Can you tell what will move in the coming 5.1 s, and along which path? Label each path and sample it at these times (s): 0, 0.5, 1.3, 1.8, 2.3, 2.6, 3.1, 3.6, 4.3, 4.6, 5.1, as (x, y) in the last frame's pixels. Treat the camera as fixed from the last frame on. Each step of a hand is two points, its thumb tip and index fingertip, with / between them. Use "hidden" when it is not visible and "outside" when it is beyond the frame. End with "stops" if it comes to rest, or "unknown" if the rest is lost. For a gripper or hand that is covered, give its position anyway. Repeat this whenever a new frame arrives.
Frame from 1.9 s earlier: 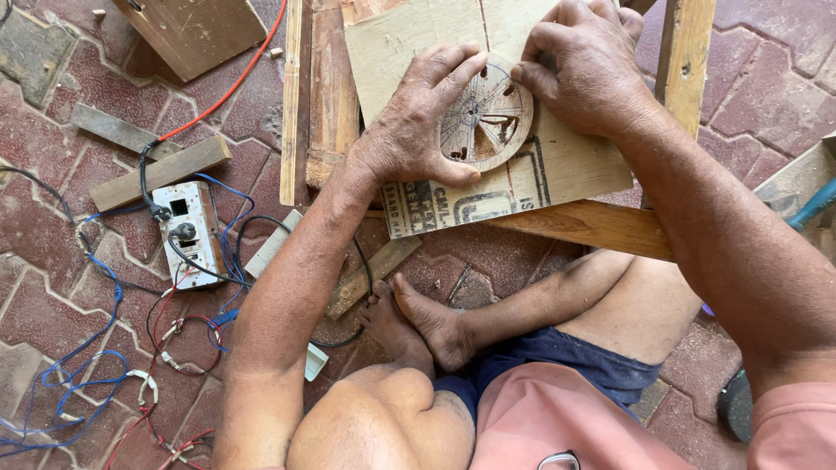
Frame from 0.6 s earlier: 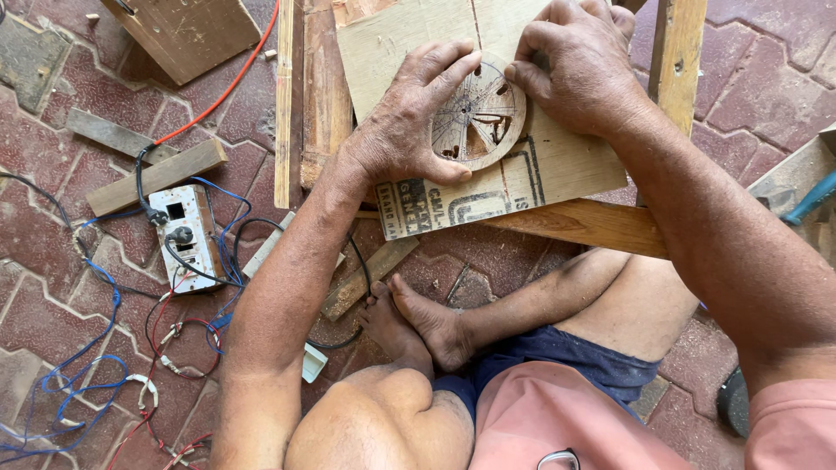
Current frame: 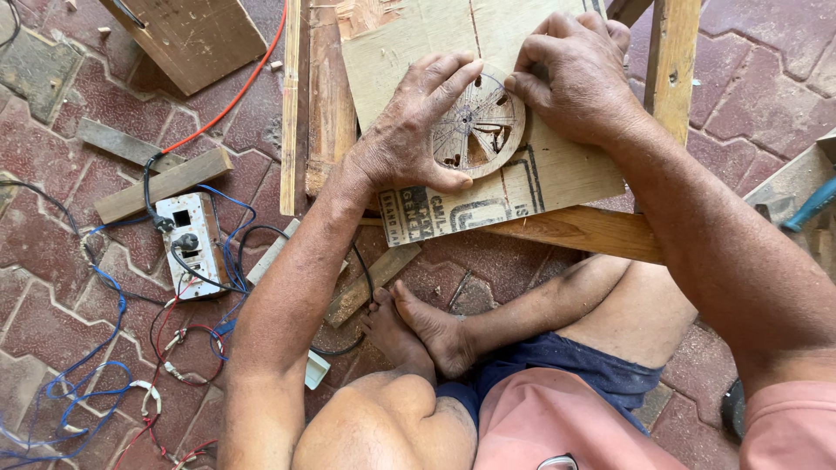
round wooden spoked wheel: (472, 123) (464, 123) (390, 100) (381, 153) (398, 159) (431, 163) (470, 193) (484, 193) (499, 178) (483, 179) (493, 167)
small wooden offcut: hidden hidden (490, 135) (494, 131) (436, 76) stops
left hand: (460, 180)/(476, 63) (454, 180)/(473, 63) (406, 176)/(361, 31) (394, 206)/(355, 95) (414, 209)/(364, 104) (449, 213)/(409, 116) (496, 253)/(438, 158) (434, 186)/(420, 141) (445, 192)/(434, 154) (434, 191)/(423, 154) (449, 178)/(437, 142)
right hand: (504, 86)/(526, 80) (501, 83)/(516, 78) (507, 64)/(510, 65) (501, 140)/(501, 81) (532, 28)/(536, 21) (583, 47)/(593, 33) (497, 252)/(488, 227) (553, 189)/(543, 170) (555, 199)/(571, 163) (523, 223)/(552, 160) (524, 224)/(553, 144)

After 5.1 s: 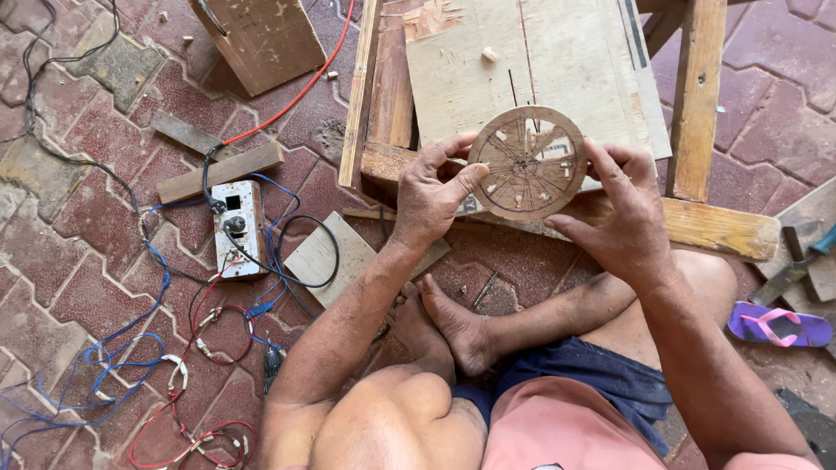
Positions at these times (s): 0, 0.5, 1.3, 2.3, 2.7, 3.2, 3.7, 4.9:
left hand: (483, 171)/(474, 138) (482, 163)/(475, 133) (477, 162)/(473, 136) (477, 182)/(466, 142) (485, 231)/(479, 145) (493, 232)/(483, 146) (490, 238)/(494, 153) (502, 235)/(494, 158)
right hand: (552, 222)/(586, 142) (548, 216)/(580, 133) (542, 219)/(567, 143) (523, 229)/(548, 175) (526, 235)/(551, 177) (526, 234)/(553, 178) (525, 234)/(553, 179) (535, 233)/(556, 175)

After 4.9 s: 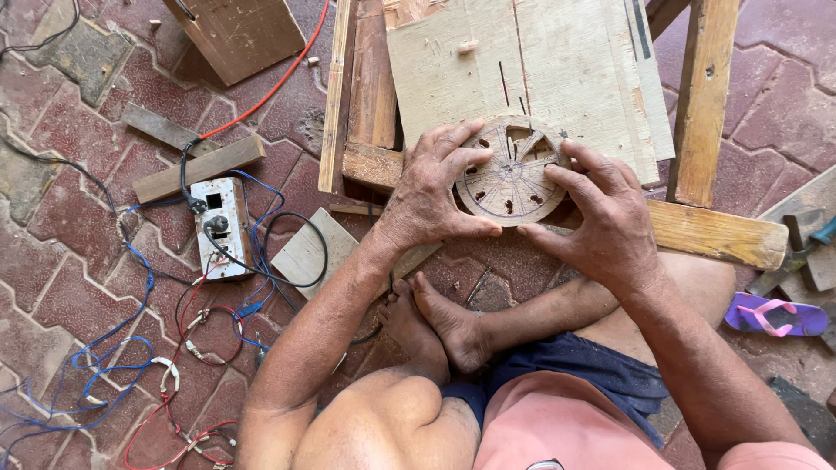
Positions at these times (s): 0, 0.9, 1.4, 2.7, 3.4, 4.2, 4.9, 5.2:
round wooden spoked wheel: (511, 170) (514, 171) (516, 172) (524, 173) stops
left hand: (495, 233)/(486, 152) (505, 236)/(487, 156) (514, 234)/(488, 157) (523, 240)/(490, 165) (528, 241)/(492, 165) (536, 242)/(492, 166) (522, 240)/(495, 170) (524, 237)/(494, 171)
right hand: (529, 231)/(551, 172) (535, 231)/(552, 168) (530, 233)/(555, 167) (537, 233)/(557, 162) (543, 233)/(559, 160) (545, 231)/(559, 156) stops

